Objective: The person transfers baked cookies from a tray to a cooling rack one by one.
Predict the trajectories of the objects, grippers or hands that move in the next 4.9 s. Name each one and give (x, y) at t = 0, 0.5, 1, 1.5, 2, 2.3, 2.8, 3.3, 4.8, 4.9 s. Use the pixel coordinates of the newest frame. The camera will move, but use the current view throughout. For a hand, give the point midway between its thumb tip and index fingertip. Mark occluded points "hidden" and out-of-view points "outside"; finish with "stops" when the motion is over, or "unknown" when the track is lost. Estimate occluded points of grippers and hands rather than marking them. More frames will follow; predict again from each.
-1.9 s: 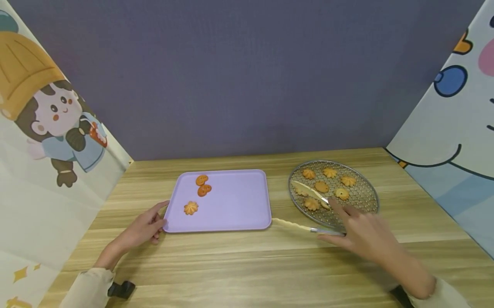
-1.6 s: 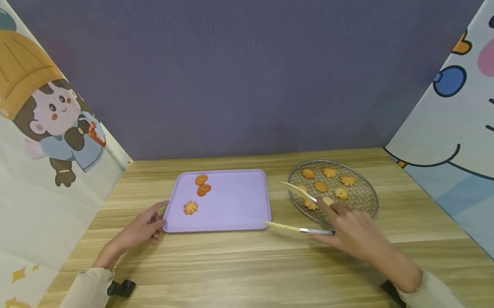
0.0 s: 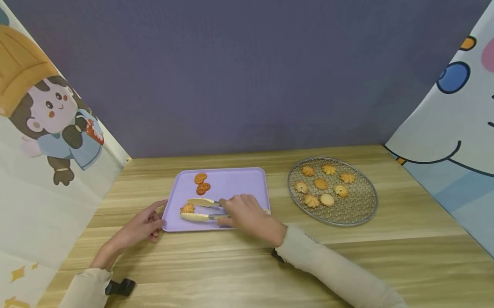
metal tongs with yellow tips: (210, 210) (212, 214) (211, 214) (219, 216) (238, 217) (254, 220) (284, 217) (308, 211) (339, 204) (336, 202)
golden flower-shaped cookie: (188, 209) (190, 210) (190, 210) (195, 213) (212, 212) (225, 214) (253, 206) (277, 198) (309, 189) (308, 189)
right hand: (221, 217) (224, 226) (222, 224) (228, 222) (250, 223) (266, 225) (294, 221) (318, 217) (350, 212) (346, 211)

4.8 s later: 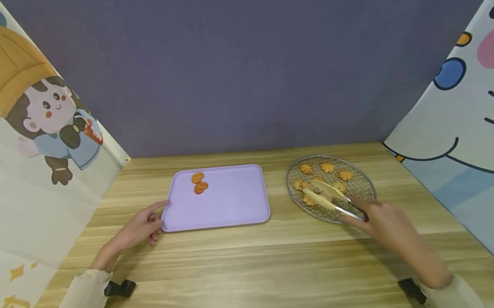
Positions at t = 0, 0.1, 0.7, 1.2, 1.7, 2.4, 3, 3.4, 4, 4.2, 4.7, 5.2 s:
metal tongs with yellow tips: (337, 201) (334, 199) (338, 191) (332, 197) (330, 193) (343, 185) (377, 195) (384, 199) (393, 199) (389, 198) (358, 197) (325, 200)
golden flower-shaped cookie: (307, 187) (306, 187) (309, 185) (310, 186) (310, 183) (319, 176) (347, 182) (354, 186) (357, 191) stops
right hand: (348, 209) (344, 208) (350, 199) (344, 205) (344, 206) (357, 200) (392, 206) (400, 208) (407, 214) (401, 211) (374, 204) (338, 204)

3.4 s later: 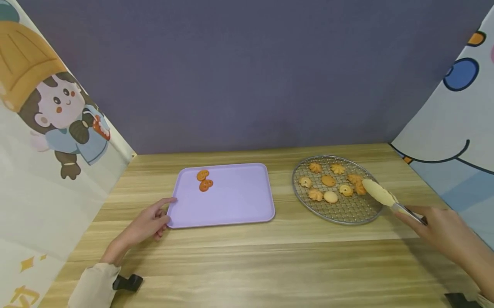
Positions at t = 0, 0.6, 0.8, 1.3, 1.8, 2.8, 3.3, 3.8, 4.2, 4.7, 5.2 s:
metal tongs with yellow tips: (391, 201) (400, 201) (396, 199) (364, 198) (331, 201) (250, 193) (225, 188) (222, 187) (225, 187) (238, 184) (250, 188)
dark orange pretzel-shaped cookie: (206, 185) (206, 185) (206, 185) (206, 185) (206, 185) (206, 185) (206, 185) (207, 182) (210, 183) (219, 178) (228, 181)
right hand: (407, 210) (414, 216) (408, 213) (380, 205) (345, 204) (258, 196) (234, 196) (231, 193) (235, 192) (246, 189) (259, 193)

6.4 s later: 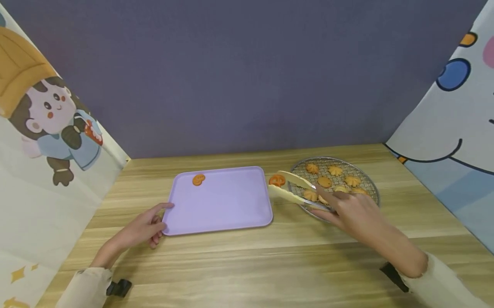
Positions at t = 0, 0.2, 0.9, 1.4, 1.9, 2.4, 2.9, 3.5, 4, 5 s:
metal tongs with yellow tips: (306, 194) (312, 196) (336, 219) (345, 222) (350, 222) (351, 222) (347, 217) (313, 219) (281, 213) (229, 192)
dark orange pretzel-shaped cookie: (277, 181) (282, 182) (306, 202) (315, 206) (322, 207) stops
right hand: (316, 201) (323, 204) (347, 229) (356, 232) (362, 232) (363, 231) (360, 226) (322, 224) (290, 217) (240, 201)

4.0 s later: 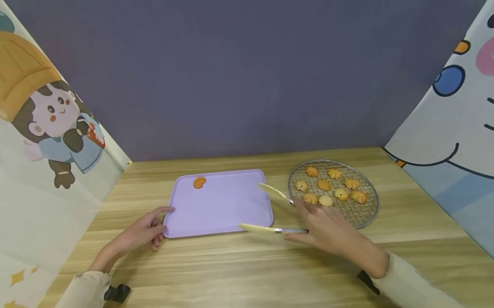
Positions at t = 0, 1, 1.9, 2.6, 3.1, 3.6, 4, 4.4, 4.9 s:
metal tongs with yellow tips: (282, 215) (231, 194) (207, 186) (208, 185) (226, 187) (248, 189) (259, 195) (274, 200) (300, 208)
light orange pretzel-shaped cookie: (199, 182) (199, 182) (195, 181) (188, 178) (203, 179) (222, 179) (232, 186) (245, 188) (267, 191)
right hand: (291, 219) (240, 203) (218, 198) (219, 193) (236, 194) (257, 196) (271, 201) (285, 206) (309, 213)

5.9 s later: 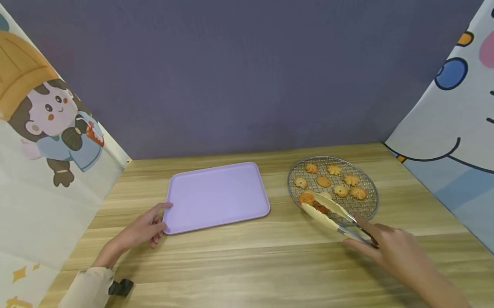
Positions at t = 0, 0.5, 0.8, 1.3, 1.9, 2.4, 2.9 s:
metal tongs with yellow tips: (340, 220) (362, 220) (373, 222) (373, 223) (375, 227) (355, 230) hidden
light orange pretzel-shaped cookie: (306, 198) (327, 198) (340, 197) (342, 202) (342, 204) (341, 209) (341, 209)
right hand: (352, 230) (376, 233) (387, 234) (387, 235) (388, 238) (366, 240) unknown

